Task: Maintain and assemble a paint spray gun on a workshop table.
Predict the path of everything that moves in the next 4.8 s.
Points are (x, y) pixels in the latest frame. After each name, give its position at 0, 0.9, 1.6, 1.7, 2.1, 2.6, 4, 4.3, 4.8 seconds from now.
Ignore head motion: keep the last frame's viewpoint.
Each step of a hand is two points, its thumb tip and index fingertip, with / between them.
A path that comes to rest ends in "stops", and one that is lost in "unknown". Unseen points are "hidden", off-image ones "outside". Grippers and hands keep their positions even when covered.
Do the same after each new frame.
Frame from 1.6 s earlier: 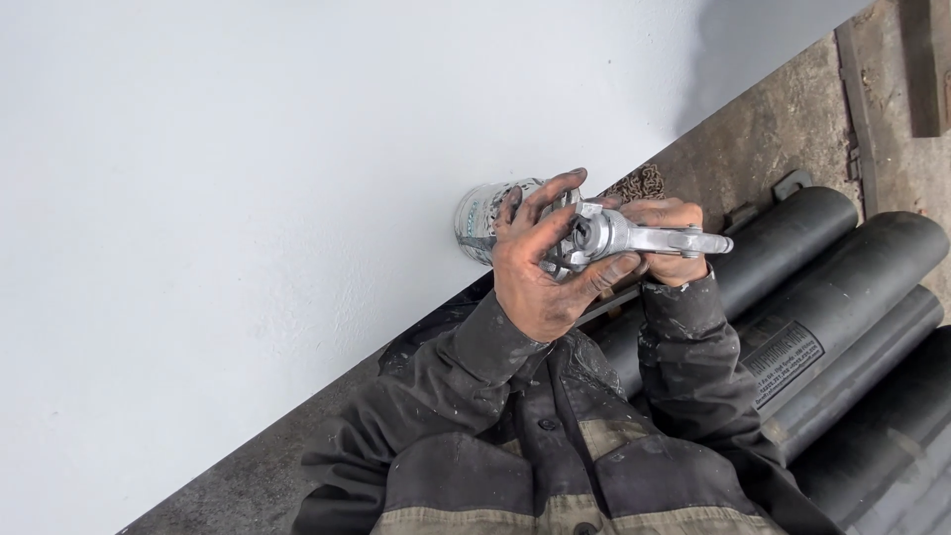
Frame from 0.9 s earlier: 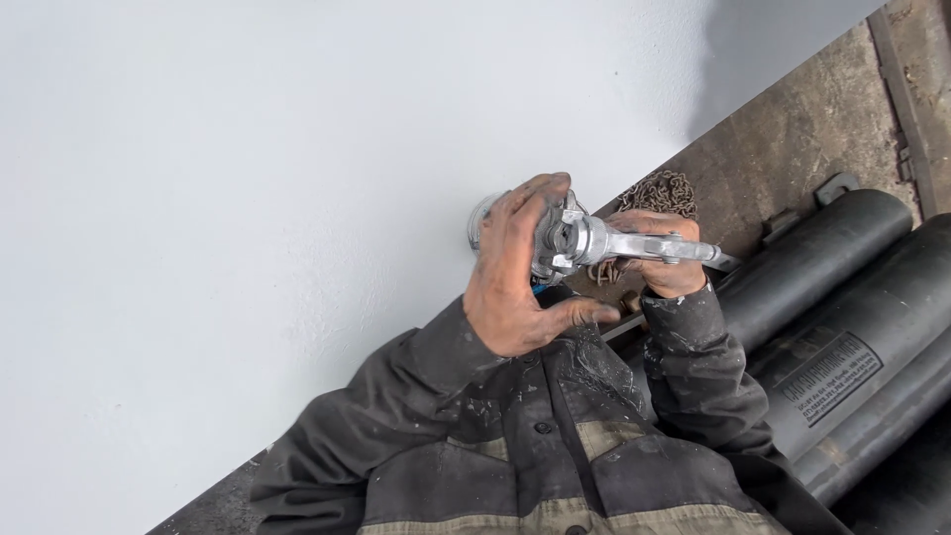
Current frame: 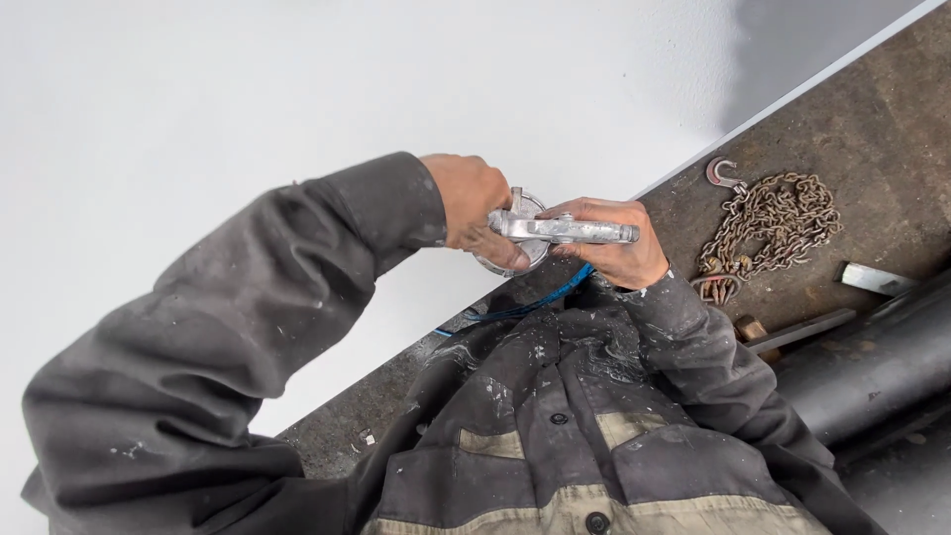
silver paint spray gun with cup: (547, 230) (550, 212) (555, 192) (554, 192) (557, 192) (553, 197) (566, 222) (567, 226) (581, 223)
round metal air cap: (501, 224) (518, 205) (501, 163) (517, 168) (514, 165) (480, 168) (461, 171) (516, 187) (511, 194)
blue air hose: (542, 302) (553, 261) (554, 248) (552, 248) (552, 245) (546, 249) (552, 249) (538, 256) (526, 265)
left hand: (519, 278)/(483, 243) (515, 161)/(482, 109) (520, 182)/(499, 127) (528, 165)/(513, 136) (532, 171)/(498, 182) (469, 200)/(488, 159) (453, 205)/(482, 161) (537, 196)/(526, 191) (518, 182)/(521, 215)
right hand: (557, 253)/(547, 225) (571, 233)/(566, 207) (566, 214)/(570, 181) (565, 215)/(566, 183) (566, 212)/(566, 179) (567, 218)/(567, 189) (573, 238)/(577, 208) (584, 235)/(583, 204) (578, 241)/(585, 214)

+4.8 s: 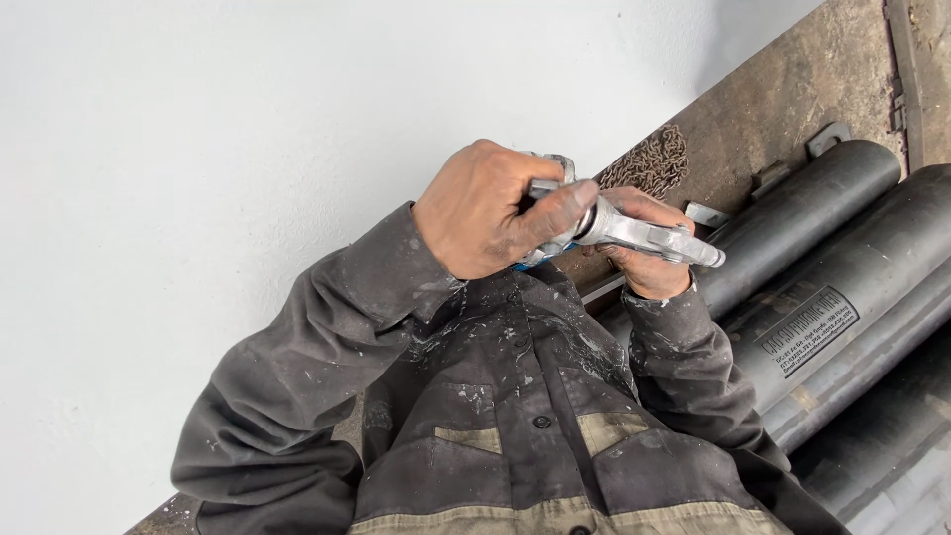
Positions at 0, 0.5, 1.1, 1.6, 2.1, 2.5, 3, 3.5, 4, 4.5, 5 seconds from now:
silver paint spray gun with cup: (597, 223) (589, 224) (579, 215) (574, 215) (572, 210) (571, 208) (577, 205) (594, 194) (596, 195) (590, 197) (581, 202)
round metal air cap: (554, 201) (532, 200) (521, 272) (522, 275) (519, 273) (518, 270) (522, 274) (546, 284) (550, 288) (532, 294) (539, 292)
blue air hose: (523, 266) hidden hidden hidden hidden hidden hidden hidden (591, 261) (601, 256) (599, 261)
left hand: (587, 199)/(550, 221) (523, 232)/(558, 179) (522, 297)/(541, 249) (524, 301)/(542, 253) (524, 300)/(535, 247) (524, 301)/(534, 245) (517, 298)/(539, 249) (544, 309)/(554, 250) (552, 318)/(558, 251) (518, 319)/(534, 263) (524, 320)/(542, 263)
right hand: (595, 247)/(598, 211) (621, 257)/(608, 220) (645, 280)/(642, 233) (635, 278)/(632, 253) (632, 273)/(631, 254) (634, 270)/(622, 230) (631, 271)/(619, 235) (663, 259)/(638, 201) (654, 263)/(622, 208) (662, 244)/(641, 219) (638, 248)/(637, 238)

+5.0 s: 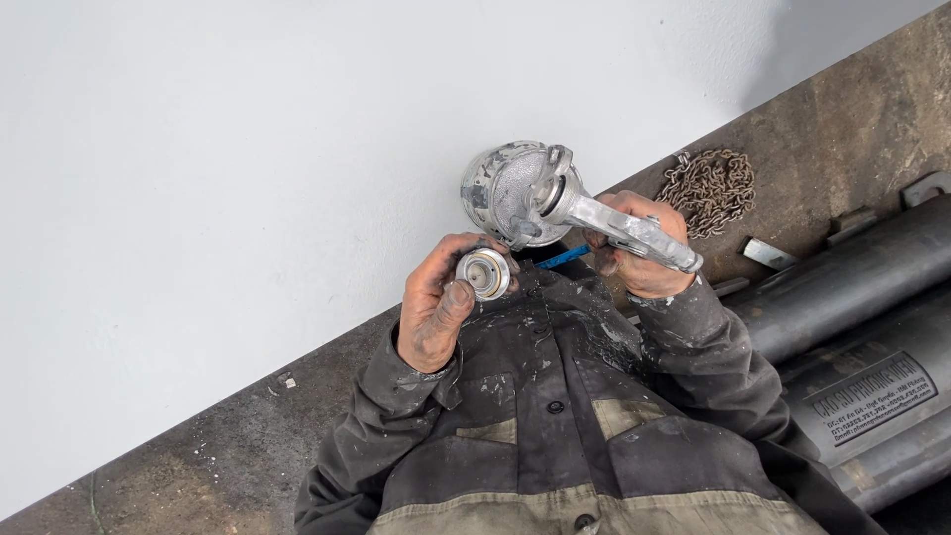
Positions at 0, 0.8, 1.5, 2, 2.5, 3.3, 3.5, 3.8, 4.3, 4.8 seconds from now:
silver paint spray gun with cup: (547, 198) (550, 196) (552, 205) (551, 208) (552, 211) (545, 211) (553, 219) (561, 219) (575, 237) (564, 222)
round metal air cap: (483, 273) (487, 280) (496, 284) (506, 280) (494, 268) (482, 256) (479, 232) (504, 208) (499, 189) (482, 207)
blue air hose: (563, 257) (566, 254) (559, 251) (565, 256) (561, 262) (544, 258) hidden hidden hidden hidden
left hand: (458, 295)/(495, 250) (479, 310)/(492, 247) (481, 319)/(505, 252) (491, 311)/(520, 242) (484, 297)/(488, 231) (494, 292)/(472, 219) (489, 277)/(476, 200) (513, 248)/(511, 183) (484, 215)/(500, 162) (474, 213)/(511, 195)
right hand: (600, 245)/(603, 236) (611, 247)/(615, 234) (614, 256)/(616, 239) (608, 266)/(610, 242) (608, 267)/(607, 247) (622, 282)/(591, 233) (624, 285)/(593, 240) (619, 285)/(599, 251) (647, 270)/(626, 259) (643, 266)/(621, 256)

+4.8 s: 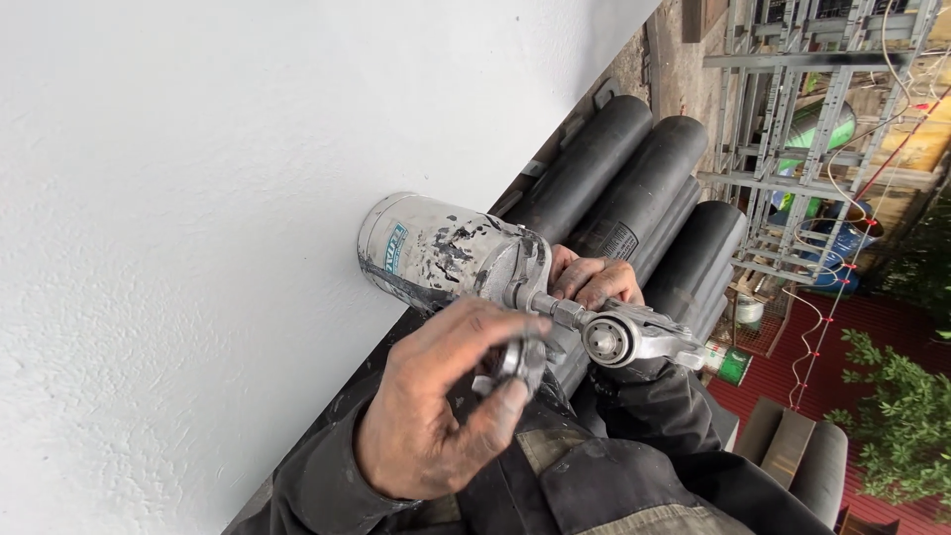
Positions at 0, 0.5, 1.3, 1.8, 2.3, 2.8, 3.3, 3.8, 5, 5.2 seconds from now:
silver paint spray gun with cup: (517, 282) (511, 301) (516, 308) (516, 303) (489, 277) (499, 264) (508, 272) (500, 278) (519, 290) (528, 292)
round metal air cap: (516, 364) (549, 425) (506, 389) (500, 405) (499, 363) (518, 365) (531, 373) (526, 374) (567, 323) (581, 304)
blue air hose: hidden hidden hidden hidden hidden hidden hidden hidden (499, 336) (529, 326)
left hand: (519, 383)/(540, 335) (556, 449)/(585, 373) (517, 422)/(507, 345) (518, 444)/(508, 363) (510, 385)/(502, 325) (538, 390)/(533, 327) (556, 390)/(557, 349) (553, 383)/(556, 340) (590, 362)/(549, 285) (609, 338)/(566, 276)
right hand: (617, 324)/(589, 313) (620, 355)/(582, 330) (613, 348)/(573, 325) (593, 323)/(559, 302) (590, 313)/(556, 293) (604, 325)/(567, 294) (605, 315)/(581, 307) (602, 335)/(563, 318) (555, 341)/(542, 291) (553, 337)/(536, 287)

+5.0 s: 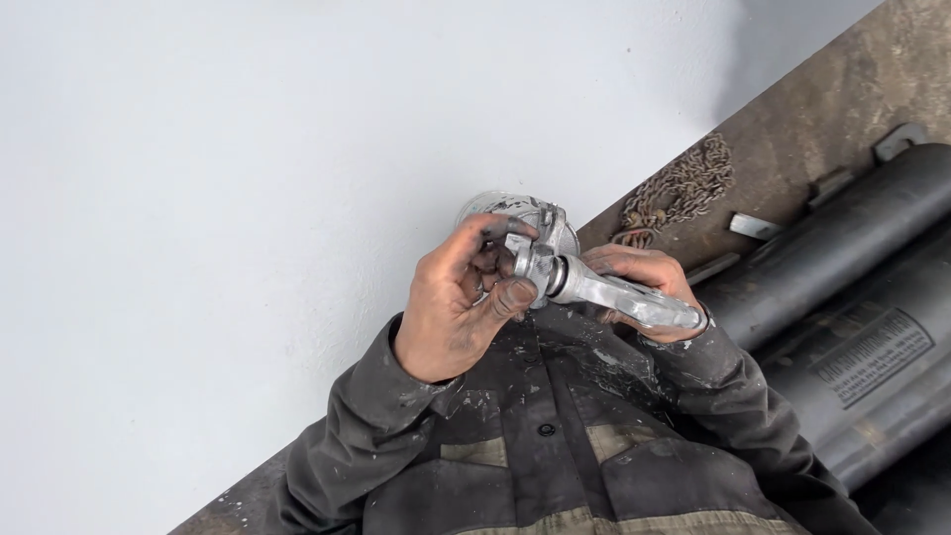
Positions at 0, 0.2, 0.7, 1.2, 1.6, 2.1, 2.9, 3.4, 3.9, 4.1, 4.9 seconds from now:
silver paint spray gun with cup: (565, 267) (573, 271) (582, 268) (585, 260) (588, 260) (597, 262) (601, 270) (586, 267) (582, 263) (582, 258) (580, 275)
round metal air cap: (530, 262) (552, 251) (548, 245) (614, 286) (589, 268) (585, 263) (544, 250) (536, 250) (536, 246) (554, 255) (566, 279)
blue air hose: (539, 305) (571, 303) (609, 325) (613, 329) (619, 333) (632, 331) (632, 326) (609, 320) (600, 316) (597, 310) (593, 321)
left hand: (533, 290)/(531, 234) (564, 279)/(552, 231) (572, 239)/(537, 247) (628, 350)/(625, 235) (603, 351)/(617, 196) (587, 371)/(567, 328) (548, 365)/(553, 315) (519, 358)/(515, 319) (555, 378)/(550, 323) (596, 331)/(575, 249) (575, 321)/(566, 276)
right hand: (595, 322)/(588, 273) (595, 319)/(583, 269) (601, 302)/(585, 267) (605, 296)/(589, 261) (607, 295)/(595, 261) (617, 295)/(601, 256) (625, 303)/(608, 267) (604, 302)/(593, 268) (600, 298)/(590, 267) (598, 292)/(590, 258) (588, 307)/(581, 276)

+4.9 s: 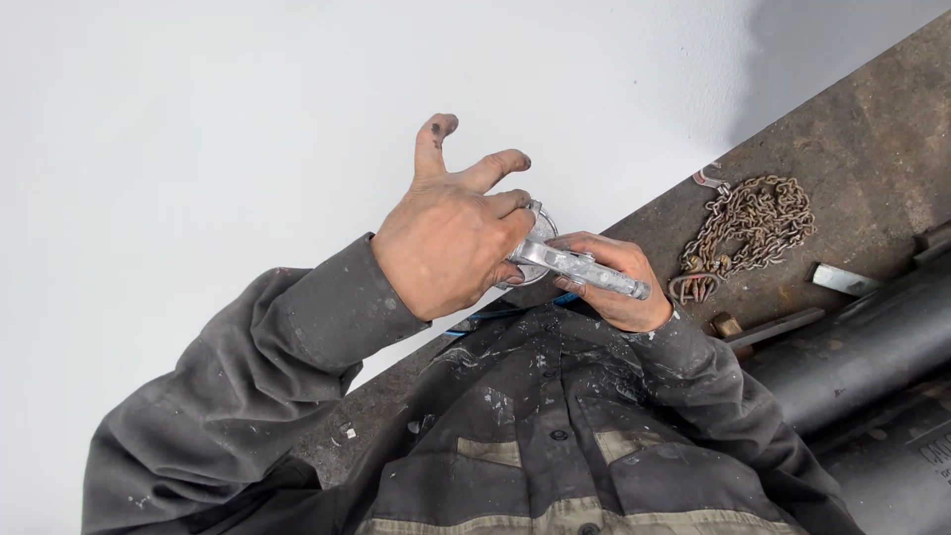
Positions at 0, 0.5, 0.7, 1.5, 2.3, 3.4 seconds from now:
silver paint spray gun with cup: (550, 256) (550, 250) (547, 254) (535, 270) outside (594, 99)
round metal air cap: (510, 238) (509, 235) (512, 241) (502, 253) hidden outside
blue air hose: (563, 299) (564, 299) (563, 307) (563, 329) (751, 220) (680, 325)
left hand: (519, 275)/(511, 237) (510, 284)/(525, 208) (448, 197)/(446, 194) (492, 218)/(499, 239) (447, 320)/(468, 305) (588, 286)/(601, 263)
right hand: (559, 285)/(551, 257) (563, 286)/(556, 255) (563, 303)/(561, 261) (571, 329)/(539, 283) outside (594, 53)/(586, 74)

